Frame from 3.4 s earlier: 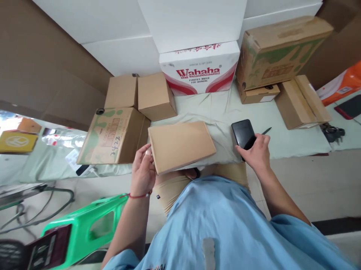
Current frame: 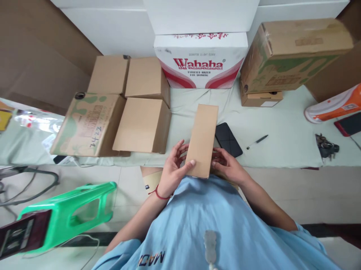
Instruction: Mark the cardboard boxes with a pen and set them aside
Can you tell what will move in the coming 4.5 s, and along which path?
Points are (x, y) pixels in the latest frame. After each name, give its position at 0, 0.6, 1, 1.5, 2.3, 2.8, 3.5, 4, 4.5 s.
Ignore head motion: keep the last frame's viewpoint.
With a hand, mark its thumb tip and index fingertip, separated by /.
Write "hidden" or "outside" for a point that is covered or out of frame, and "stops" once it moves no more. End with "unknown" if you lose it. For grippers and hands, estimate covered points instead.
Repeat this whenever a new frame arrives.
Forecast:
taped brown cardboard box: (202, 141) (197, 142) (193, 140) (199, 137) (179, 136) (181, 133) (183, 115) (189, 128) (194, 138)
left hand: (194, 159)/(185, 141) (194, 159)/(195, 153) (186, 162)/(189, 152) (196, 164)/(191, 158) (182, 149)/(192, 147) (177, 141)/(189, 138) (187, 140)/(178, 131) unknown
right hand: (211, 162)/(210, 149) (216, 157)/(211, 143) (209, 173)/(202, 152) (218, 168)/(217, 144) (229, 168)/(219, 149) (230, 165)/(222, 152) (230, 154)/(225, 149) (252, 141)/(253, 138) (258, 146)/(257, 139)

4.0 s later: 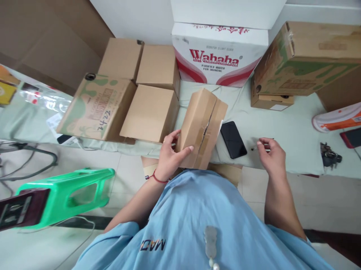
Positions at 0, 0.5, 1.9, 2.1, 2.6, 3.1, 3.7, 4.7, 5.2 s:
taped brown cardboard box: (200, 121) (204, 132) (207, 133) (204, 133) (203, 129) stops
pen: (256, 147) (263, 143) (229, 107) (219, 100) (209, 101) (209, 102) (207, 102) (201, 103) (236, 111)
right hand: (258, 142)/(258, 139) (262, 148)/(261, 141) (214, 105)/(216, 105) (208, 102)/(208, 104) (205, 100)/(206, 103) (208, 105)/(207, 108) (208, 100)/(208, 102) (208, 106)/(207, 110) (238, 107)/(236, 106)

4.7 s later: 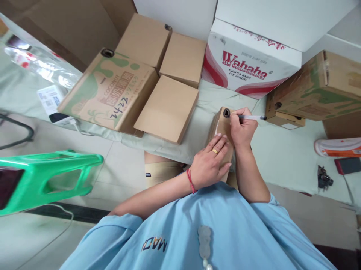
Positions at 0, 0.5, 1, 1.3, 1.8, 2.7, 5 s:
taped brown cardboard box: (221, 135) (224, 136) (223, 138) (222, 137) (222, 137) hidden (110, 47)
black smartphone: (254, 151) (254, 151) (254, 151) (251, 147) (259, 147) (253, 143) (244, 148)
pen: (250, 117) (273, 130) (266, 152) (270, 148) stops
left hand: (230, 164)/(231, 144) (228, 163)/(231, 143) (228, 161)/(231, 144) (227, 161)/(231, 144) (227, 160)/(231, 143) (227, 165)/(227, 147) (191, 155)/(195, 153)
right hand: (234, 114)/(232, 119) (263, 122)/(259, 120) (264, 152)/(269, 144) (232, 153)/(247, 147) (238, 151)/(254, 143) (217, 146)/(243, 134) (324, 128)/(323, 130)

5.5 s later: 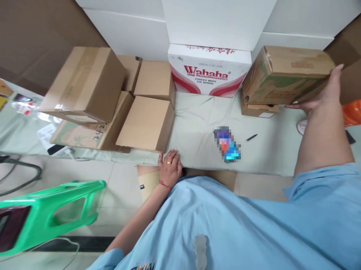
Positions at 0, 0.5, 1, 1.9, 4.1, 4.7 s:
green-patterned cardboard box: (282, 76) (283, 78) (283, 79) (282, 78) hidden (191, 138)

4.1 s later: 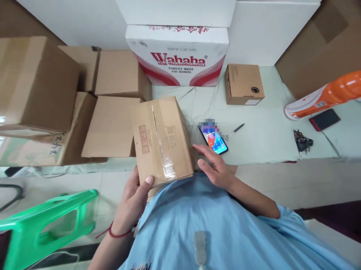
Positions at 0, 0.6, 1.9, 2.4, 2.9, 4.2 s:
green-patterned cardboard box: hidden (170, 138) (201, 133) (215, 118) (202, 135) (168, 143)
black smartphone: (213, 138) (216, 138) (239, 147) stops
right hand: (198, 159)/(193, 141) (216, 147)/(232, 134) (216, 165)/(216, 144) (216, 164)/(227, 139) (233, 157)/(221, 146) (211, 153)/(213, 135)

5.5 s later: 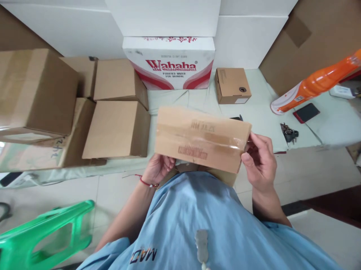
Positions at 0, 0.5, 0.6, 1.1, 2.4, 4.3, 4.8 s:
green-patterned cardboard box: (202, 141) (183, 133) (183, 133) (199, 132) (183, 156) (181, 144) (168, 145)
pen: (241, 118) (241, 118) (241, 118) (241, 118) (241, 118) (241, 118) (243, 125)
left hand: (165, 146)/(170, 154) (162, 145)/(162, 149) (163, 146)/(166, 147) (186, 174)/(191, 151) (164, 189)/(175, 172) (129, 197)/(110, 167) (190, 173)/(199, 159)
right hand: (242, 155)/(249, 133) (227, 150)/(224, 141) (225, 146)/(222, 135) (232, 142)/(225, 138) (190, 193)/(184, 173) (211, 160)/(208, 150) (245, 122)/(246, 125)

